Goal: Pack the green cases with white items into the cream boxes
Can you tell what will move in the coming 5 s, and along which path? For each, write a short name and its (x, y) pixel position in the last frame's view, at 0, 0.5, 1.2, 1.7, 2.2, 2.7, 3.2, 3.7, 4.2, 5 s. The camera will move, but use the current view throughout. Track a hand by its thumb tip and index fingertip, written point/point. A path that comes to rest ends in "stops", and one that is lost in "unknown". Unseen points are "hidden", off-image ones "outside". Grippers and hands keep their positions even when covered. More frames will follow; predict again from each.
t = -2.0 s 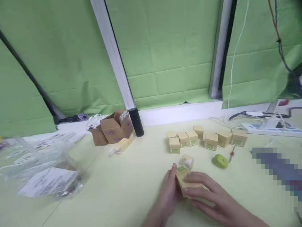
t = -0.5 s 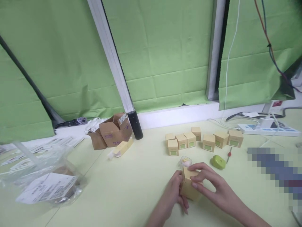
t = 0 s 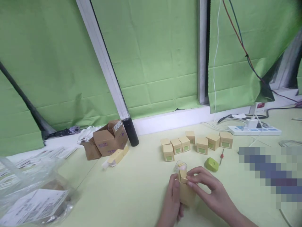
cream box with green label: (187, 189) (184, 157) (190, 150) stops
cream box with green label: (117, 157) (117, 157) (142, 164) (162, 171) stops
green case: (211, 165) (211, 165) (211, 165) (211, 165) (208, 154) (175, 167) (179, 174) (184, 175) (188, 174) (192, 177)
small white item: (181, 166) hidden hidden hidden hidden (205, 162) (202, 161) (207, 171) hidden hidden
clear plastic cover: (181, 167) (181, 169) (181, 172) (187, 179) (194, 187) (195, 197) stops
left hand: (177, 178)/(182, 178) (152, 153)/(151, 159) (138, 171)/(136, 158) (193, 154)/(188, 145) (213, 162)/(213, 152) (170, 161)/(177, 161) (178, 167)/(179, 168) (179, 167)/(185, 168) (183, 169)/(191, 172) (190, 172)/(195, 176)
right hand: (190, 183)/(188, 187) (188, 149)/(192, 153) (178, 171)/(176, 167) unknown

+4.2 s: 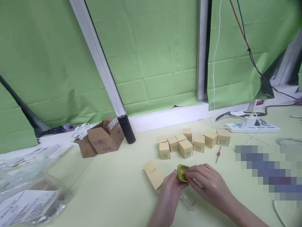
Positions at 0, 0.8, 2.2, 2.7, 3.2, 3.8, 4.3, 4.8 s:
green case: (183, 173) (187, 176) (188, 173) (184, 181) (185, 192) hidden hidden hidden
small white item: hidden hidden (202, 175) (188, 176) (190, 189) (187, 187) (190, 188) (189, 185)
left hand: (178, 169)/(186, 171) (185, 172)/(190, 176) (182, 171)/(183, 164) (180, 171)/(186, 171) (184, 180)/(184, 181) (181, 178)/(182, 183) (184, 181)/(185, 186) (183, 182)/(185, 180)
right hand: (190, 177)/(185, 178) (192, 174)/(192, 181) (195, 179)/(188, 160) (189, 182)/(181, 171) (194, 194)/(183, 189) (184, 190)/(176, 178) (189, 191)/(185, 189) (186, 190)/(183, 188)

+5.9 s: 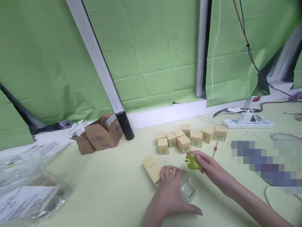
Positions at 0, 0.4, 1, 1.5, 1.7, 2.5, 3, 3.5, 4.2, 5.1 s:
cream box with green label: (152, 170) (156, 172) (154, 174) (153, 179) (158, 183) (168, 169) (177, 164) (181, 167) stops
green case: (193, 161) (190, 180) (191, 186) (193, 188) (192, 189) (191, 177) (196, 163) hidden hidden hidden
clear plastic cover: (188, 189) (188, 192) (190, 194) (191, 198) (190, 199) (191, 188) hidden hidden hidden hidden
left hand: (200, 214)/(187, 175) (153, 161)/(143, 154) (156, 166)/(148, 157) (149, 157)/(160, 161) (151, 157)/(162, 159) (153, 160)/(156, 153) (163, 162)/(155, 155) (162, 163)/(167, 157) (170, 168)/(164, 157) (169, 167)/(181, 168)
right hand: (195, 153)/(187, 154) (192, 195)/(183, 175) (193, 202)/(183, 186) (195, 206)/(186, 186) (191, 201)/(185, 188) (187, 184)/(182, 177) (193, 157)/(187, 152) (195, 156)/(187, 155) (195, 158)/(186, 155) (186, 168)/(182, 166)

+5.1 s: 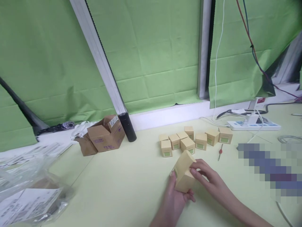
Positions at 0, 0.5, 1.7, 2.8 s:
cream box with green label: (188, 146) (188, 146) hidden (183, 138)
cream box with green label: (185, 173) (184, 174) (165, 159) (156, 148)
cream box with green label: (166, 148) (166, 148) (166, 148) (177, 150)
left hand: (173, 170)/(186, 172) (176, 175)/(170, 168) (166, 169)/(158, 156) (187, 151)/(177, 132)
right hand: (192, 171)/(188, 170) (194, 163)/(184, 161) (179, 151)/(173, 140) unknown

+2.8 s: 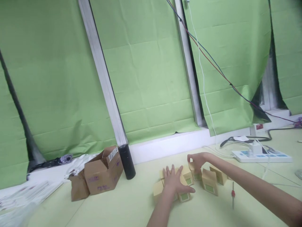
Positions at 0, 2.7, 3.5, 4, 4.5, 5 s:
cream box with green label: (188, 177) (180, 187) (178, 184) (184, 199) (184, 193) (183, 192)
cream box with green label: (159, 190) hidden (159, 194) (159, 209) (163, 203) (159, 197)
cream box with green label: (183, 193) (173, 197) (168, 187) (171, 202) (173, 196) (172, 195)
cream box with green label: hidden (169, 173) (167, 171) (169, 182) (169, 180) (169, 177)
cream box with green label: hidden hidden (175, 169) (179, 179) (179, 177) (179, 175)
cream box with green label: (209, 181) hidden (190, 183) (197, 197) (195, 193) (195, 189)
cream box with green label: (219, 175) hidden (202, 185) (212, 202) (215, 205) (219, 209)
left hand: (195, 194)/(182, 167) (182, 197)/(171, 176) (173, 189)/(167, 174) (179, 211)/(169, 175) (183, 196)/(175, 175) (189, 223)/(178, 194)

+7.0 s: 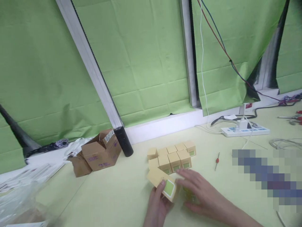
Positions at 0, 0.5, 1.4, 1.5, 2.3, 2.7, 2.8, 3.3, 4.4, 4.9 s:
cream box with green label: (175, 162) (175, 162) (175, 162) (175, 162) (175, 162) (175, 162) (175, 162) (175, 162) (174, 165) (176, 169)
cream box with green label: (185, 159) (185, 159) (184, 160) (184, 161) (172, 184) (174, 186) (173, 185) (174, 180) (113, 182) (101, 212)
cream box with green label: (162, 183) (161, 180) (130, 179) (129, 189) (122, 190) stops
green case with clear cover: hidden hidden hidden hidden hidden hidden (173, 180) (180, 173) hidden hidden
left hand: (166, 180)/(166, 178) (164, 179)/(169, 177) (132, 177)/(125, 180) (130, 181)/(117, 185) (172, 192)/(169, 171) (165, 199)/(174, 178) (166, 196)/(176, 183) (169, 189)/(169, 172) (126, 174)/(122, 176) (147, 184)/(135, 166)
right hand: (185, 197)/(175, 184) (181, 200)/(171, 194) (184, 166)/(174, 154) (187, 165)/(178, 155) (188, 189)/(187, 187) (186, 185)/(179, 185) (186, 185)/(179, 181) (187, 170)/(187, 173) (175, 164)/(168, 158) (183, 177)/(176, 164)

